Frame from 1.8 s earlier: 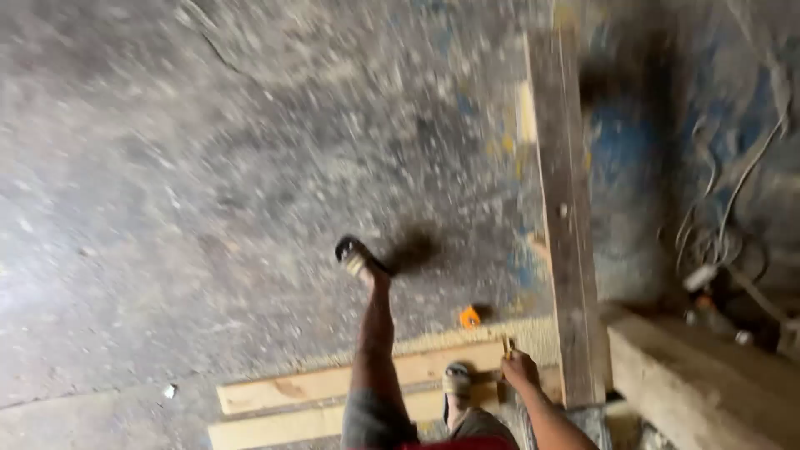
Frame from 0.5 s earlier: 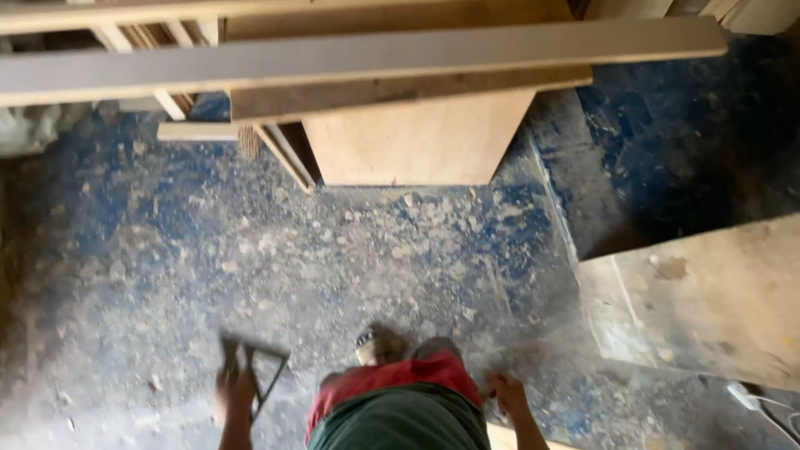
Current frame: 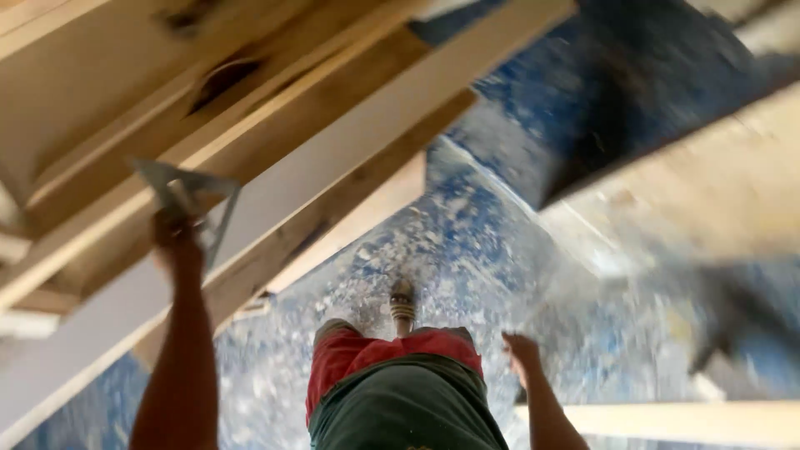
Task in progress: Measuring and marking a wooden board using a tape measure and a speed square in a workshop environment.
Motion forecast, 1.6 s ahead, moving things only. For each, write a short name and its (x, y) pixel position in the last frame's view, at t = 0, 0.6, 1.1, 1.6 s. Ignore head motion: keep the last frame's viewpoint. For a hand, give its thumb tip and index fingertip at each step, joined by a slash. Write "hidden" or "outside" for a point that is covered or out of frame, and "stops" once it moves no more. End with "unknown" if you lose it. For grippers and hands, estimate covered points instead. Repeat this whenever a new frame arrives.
right hand: (503, 333)/(506, 338) outside outside outside

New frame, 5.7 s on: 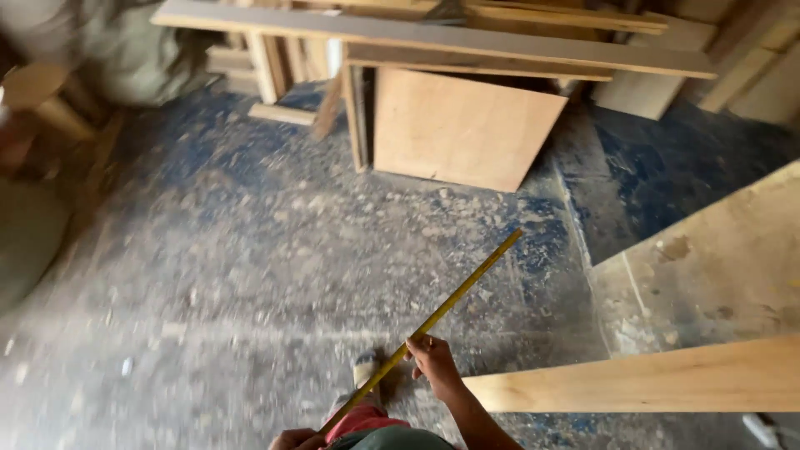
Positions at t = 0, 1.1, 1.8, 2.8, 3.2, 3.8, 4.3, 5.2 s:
orange tape measure: (310, 442) (366, 72) (324, 34) (307, 29) (363, 28) (448, 27) (557, 49) (587, 70)
long white-faced board: (431, 39) (431, 39) (396, 30) (422, 87) (441, 97) (439, 128) stops
left hand: (329, 414)/(328, 425) (369, 52)/(369, 60) (338, 37)/(330, 24) (322, 31)/(314, 30) unknown
right hand: (409, 339)/(407, 350) (446, 76)/(455, 70) (446, 48)/(459, 34) (456, 29)/(459, 30) (443, 39)/(451, 40) (480, 9)/(479, 14) (621, 64)/(621, 62) (736, 61)/(727, 74)

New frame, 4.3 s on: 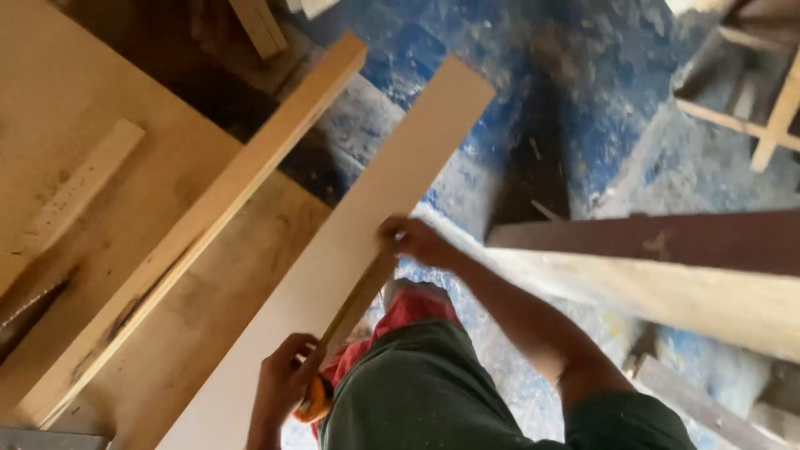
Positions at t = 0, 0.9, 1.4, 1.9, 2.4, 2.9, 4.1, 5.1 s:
orange tape measure: (312, 400) (346, 299) (356, 288) (359, 288) (357, 290) (358, 291) (409, 343) (276, 378)
long white-faced board: (238, 394) (238, 394) (238, 394) (238, 394) (238, 394) (238, 394) (256, 366) (233, 411)
yellow pencil: hidden hidden (502, 49) (502, 53) (502, 52) (503, 56) (509, 66) (492, 128)
left hand: (320, 348)/(318, 341) (330, 251)/(327, 264) (325, 257)/(325, 264) (326, 259)/(328, 264) (325, 261)/(325, 266) (326, 260)/(328, 265) (390, 305)/(394, 300) (153, 442)/(114, 443)
right hand: (387, 244)/(381, 235) (492, 32)/(490, 53) (485, 57)/(490, 53) (481, 58)/(486, 57) (481, 59)/(489, 58) (483, 61)/(489, 60) (489, 52)/(480, 64) (435, 131)/(427, 133)

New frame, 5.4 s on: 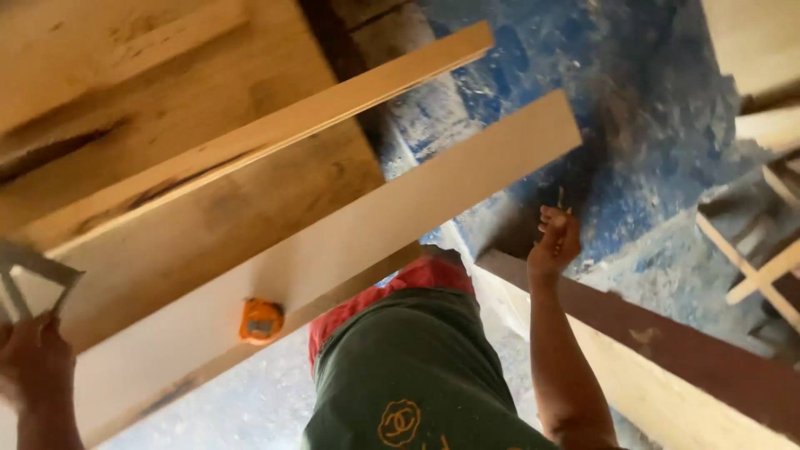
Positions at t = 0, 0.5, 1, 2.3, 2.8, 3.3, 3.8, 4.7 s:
metal speed square: (30, 278) (517, 152) (554, 119) (556, 120) (550, 120) (317, 195) (146, 193) (153, 185)
orange tape measure: (261, 320) (261, 320) (261, 320) (261, 320) (261, 320) (261, 320) (261, 320) (326, 318)
yellow pencil: (560, 200) (592, 157) (621, 119) (581, 98) (630, 155) (611, 117) hidden hidden
left hand: (60, 308)/(57, 308) (509, 202)/(514, 201) (543, 169)/(543, 123) (550, 166)/(541, 126) (537, 172)/(548, 150) (348, 244)/(352, 248) (175, 244)/(155, 237) (344, 347)/(282, 308)
right hand: (566, 221)/(552, 211) (638, 142)/(621, 134) (608, 114)/(611, 111) (572, 98)/(572, 89) (624, 161)/(621, 157) (625, 101)/(607, 118) (485, 191)/(493, 204) (326, 318)/(309, 304)

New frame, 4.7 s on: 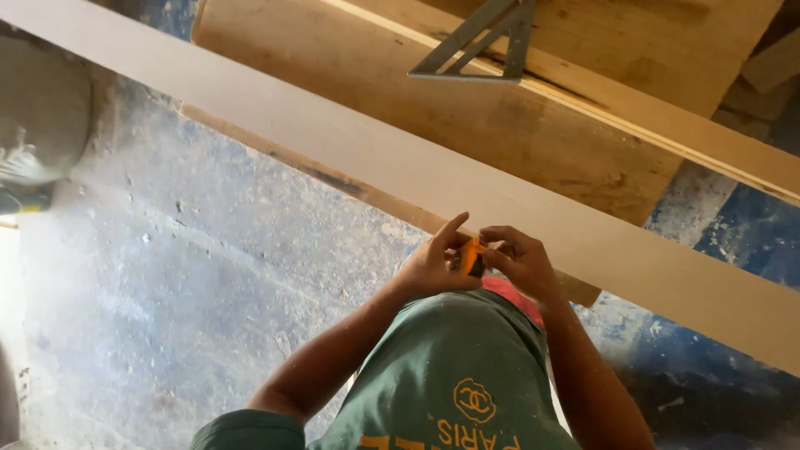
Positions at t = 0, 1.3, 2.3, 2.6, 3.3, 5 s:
orange tape measure: (470, 257) (273, 337) (294, 211) (299, 193) (264, 138) (292, 159)
yellow pencil: hidden hidden (643, 300) (643, 286) (654, 319) hidden
left hand: (480, 291)/(465, 217) (293, 318)/(273, 338) (321, 202)/(321, 206) (328, 183)/(325, 187) (295, 121)/(286, 119) (307, 134)/(295, 141)
right hand: (482, 257)/(480, 235) (682, 225)/(689, 206) (643, 280)/(623, 282) (639, 267)/(620, 272) (656, 297)/(636, 288) (646, 291)/(672, 280)

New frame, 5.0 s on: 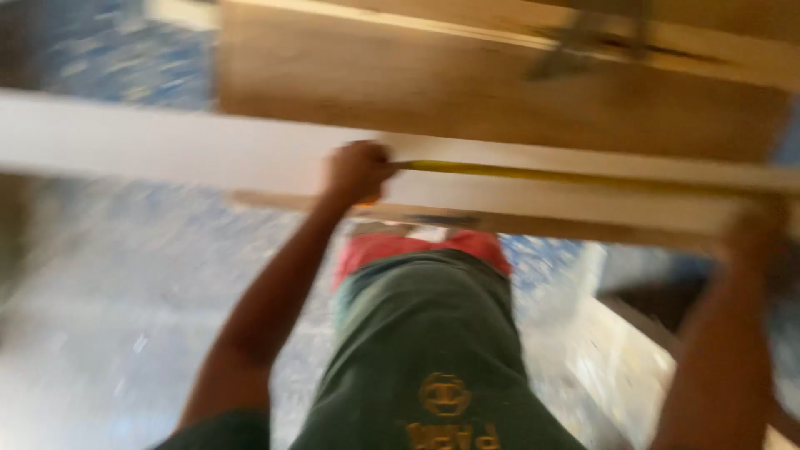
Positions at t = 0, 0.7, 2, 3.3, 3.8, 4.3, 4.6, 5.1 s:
orange tape measure: (369, 194) (399, 201) (364, 195) (356, 209) (365, 207) (378, 205) (390, 206) (407, 202)
yellow pencil: hidden hidden outside outside outside outside (746, 197) (712, 189)
left hand: (399, 164)/(382, 174) (419, 163)/(407, 162) (396, 177)/(384, 177) (356, 159)/(354, 173) (367, 159)/(367, 166) (382, 160)/(366, 171) (386, 162)/(380, 169) (400, 162)/(395, 168)
right hand: (734, 217)/(754, 201) (791, 217)/outside outside outside outside (779, 188)/(791, 208) (725, 178)/(757, 203) (696, 169)/(720, 196)

